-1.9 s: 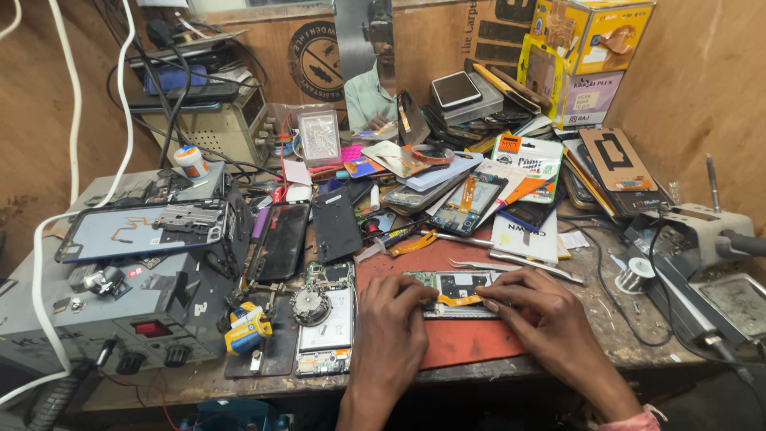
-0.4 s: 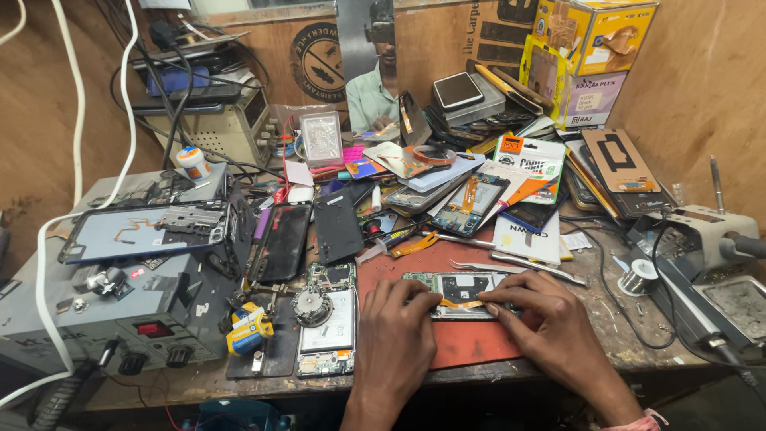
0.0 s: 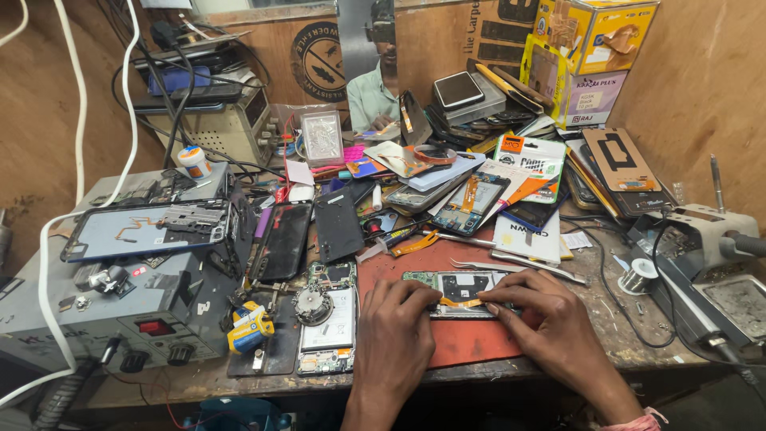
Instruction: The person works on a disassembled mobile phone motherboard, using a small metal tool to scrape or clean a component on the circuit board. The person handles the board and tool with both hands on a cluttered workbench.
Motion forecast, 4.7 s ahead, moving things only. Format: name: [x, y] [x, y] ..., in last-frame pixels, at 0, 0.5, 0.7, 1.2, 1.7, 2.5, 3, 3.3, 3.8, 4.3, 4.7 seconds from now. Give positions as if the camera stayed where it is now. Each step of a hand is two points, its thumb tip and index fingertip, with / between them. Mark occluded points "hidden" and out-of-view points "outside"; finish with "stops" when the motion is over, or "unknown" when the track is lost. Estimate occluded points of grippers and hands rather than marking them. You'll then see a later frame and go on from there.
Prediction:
right hand: [495, 312]/[479, 288] [534, 295]/[516, 277] [524, 296]/[515, 279] [509, 299]/[506, 282] [505, 300]/[504, 281] [510, 295]/[507, 284] [510, 301]/[508, 284] [508, 301]/[505, 283] [506, 305]/[502, 291] [506, 303]/[504, 293] [511, 303]/[507, 296]

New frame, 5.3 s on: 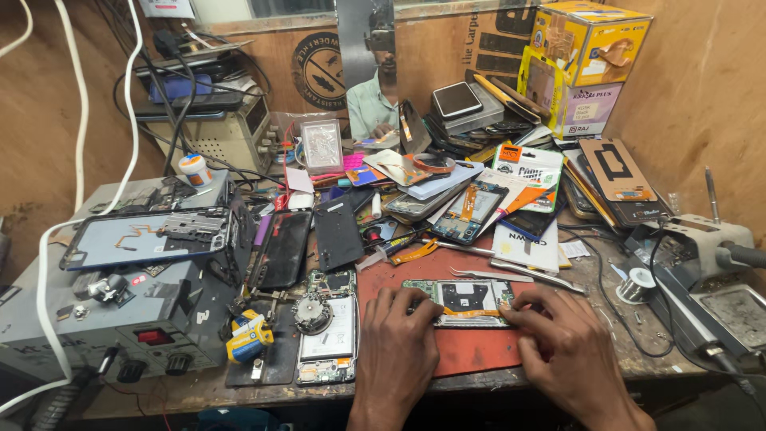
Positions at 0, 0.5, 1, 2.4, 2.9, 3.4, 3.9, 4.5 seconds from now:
left hand: [427, 319]/[435, 310] [428, 318]/[435, 310] [426, 319]/[434, 310] [427, 319]/[435, 308] [445, 327]/[454, 303] [492, 341]/[501, 319] [496, 333]/[508, 309] [501, 345]/[503, 315]
right hand: [526, 333]/[511, 315] [522, 340]/[506, 310] [529, 339]/[512, 310] [532, 334]/[513, 313] [535, 335]/[513, 308] [535, 335]/[520, 306] [536, 335]/[522, 298] [536, 335]/[522, 299]

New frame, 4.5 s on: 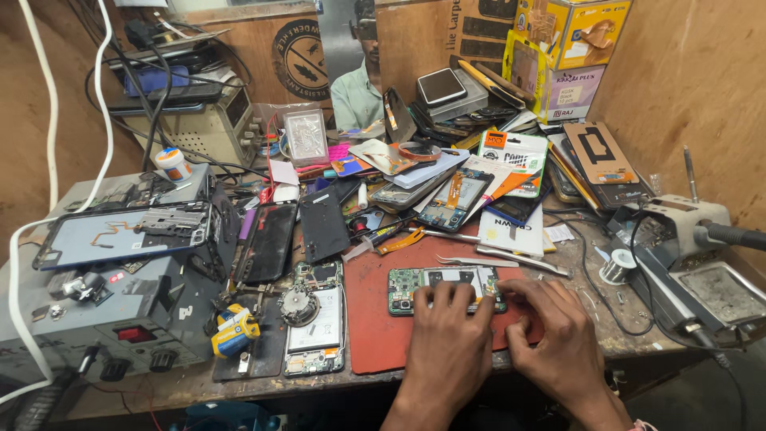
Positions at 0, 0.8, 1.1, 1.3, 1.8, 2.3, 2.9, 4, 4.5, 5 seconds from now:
right hand: [520, 319]/[505, 284] [520, 321]/[506, 285] [520, 323]/[500, 290] [519, 322]/[498, 290] [516, 323]/[499, 297] [498, 318]/[493, 300] [516, 315]/[500, 287] stops

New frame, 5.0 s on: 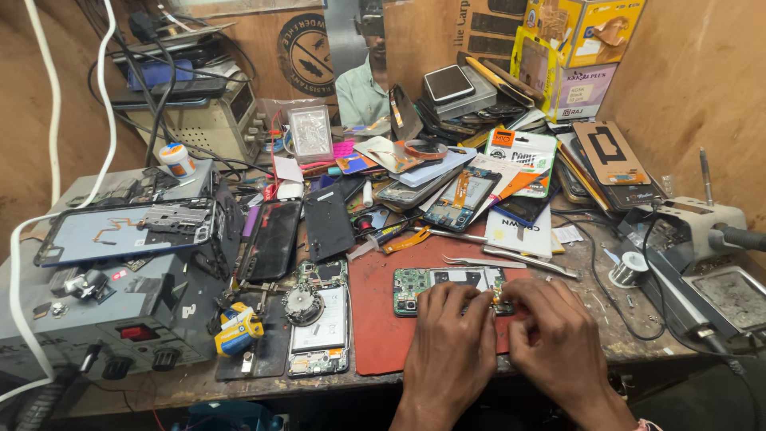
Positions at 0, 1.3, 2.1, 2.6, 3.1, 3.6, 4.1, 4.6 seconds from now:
wide orange flex cable: [407, 242] [407, 242] [413, 239] [410, 252] [431, 267] [452, 279] [450, 273] [463, 272]
left hand: [489, 320]/[488, 295] [485, 313]/[486, 286] [394, 254]/[392, 246] [390, 258]/[387, 246] [404, 265]/[405, 245] [420, 280]/[417, 264] [421, 272]/[417, 254] [431, 279]/[431, 258]
right hand: [524, 316]/[509, 290] [523, 316]/[503, 287] [525, 316]/[504, 291] [525, 316]/[504, 293] [526, 317]/[505, 292] [527, 317]/[511, 286] [527, 314]/[513, 271] [524, 308]/[512, 263]

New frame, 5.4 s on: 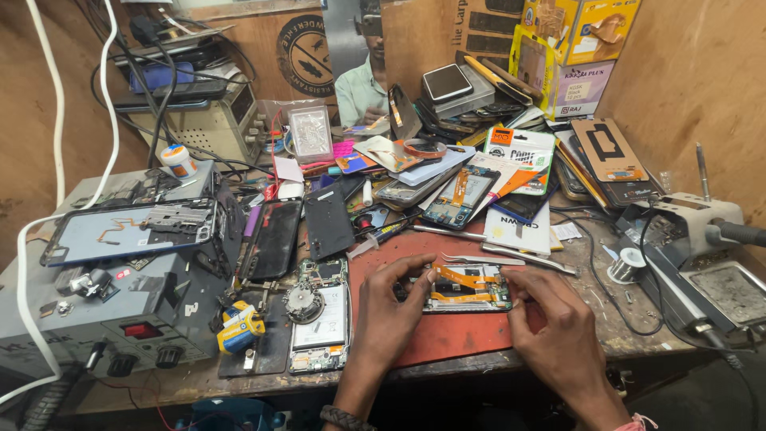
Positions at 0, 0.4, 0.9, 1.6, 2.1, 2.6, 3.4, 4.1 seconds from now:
wide orange flex cable: [464, 279] [464, 282] [466, 289] [466, 290] [489, 285] [485, 285] [494, 284] [495, 284]
left hand: [435, 276]/[433, 255] [437, 278]/[438, 258] [436, 284]/[435, 270] [433, 290]/[428, 268] [481, 302]/[488, 290] [482, 304]/[490, 291] [480, 296]/[488, 292] [478, 295]/[488, 288]

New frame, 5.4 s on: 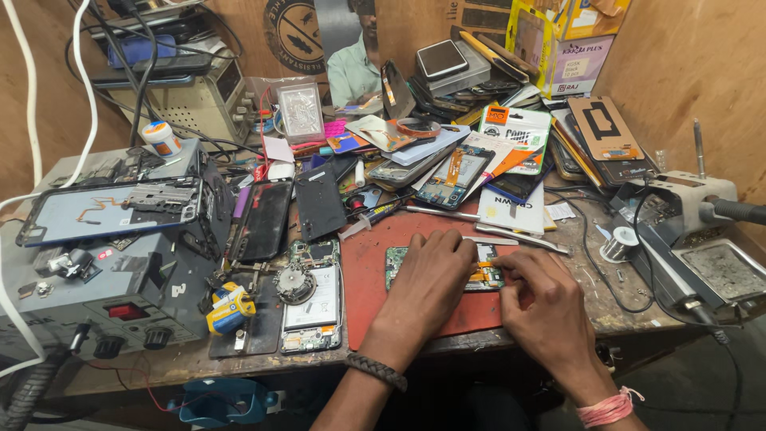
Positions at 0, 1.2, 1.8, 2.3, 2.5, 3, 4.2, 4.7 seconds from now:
wide orange flex cable: [481, 265] [490, 262] [484, 263] [484, 264] [481, 264] [476, 265] [455, 268] [444, 267]
left hand: [473, 267]/[467, 260] [477, 271]/[482, 272] [468, 282]/[483, 273] [469, 290]/[481, 274] [461, 280]/[479, 258] [462, 293]/[486, 273] [390, 273]/[403, 250] [393, 280]/[403, 250]
right hand: [512, 280]/[502, 259] [513, 280]/[501, 260] [512, 280]/[501, 260] [511, 281]/[500, 258] [512, 281]/[501, 258] [510, 281]/[496, 261] [513, 282]/[495, 259] [457, 281]/[438, 260]

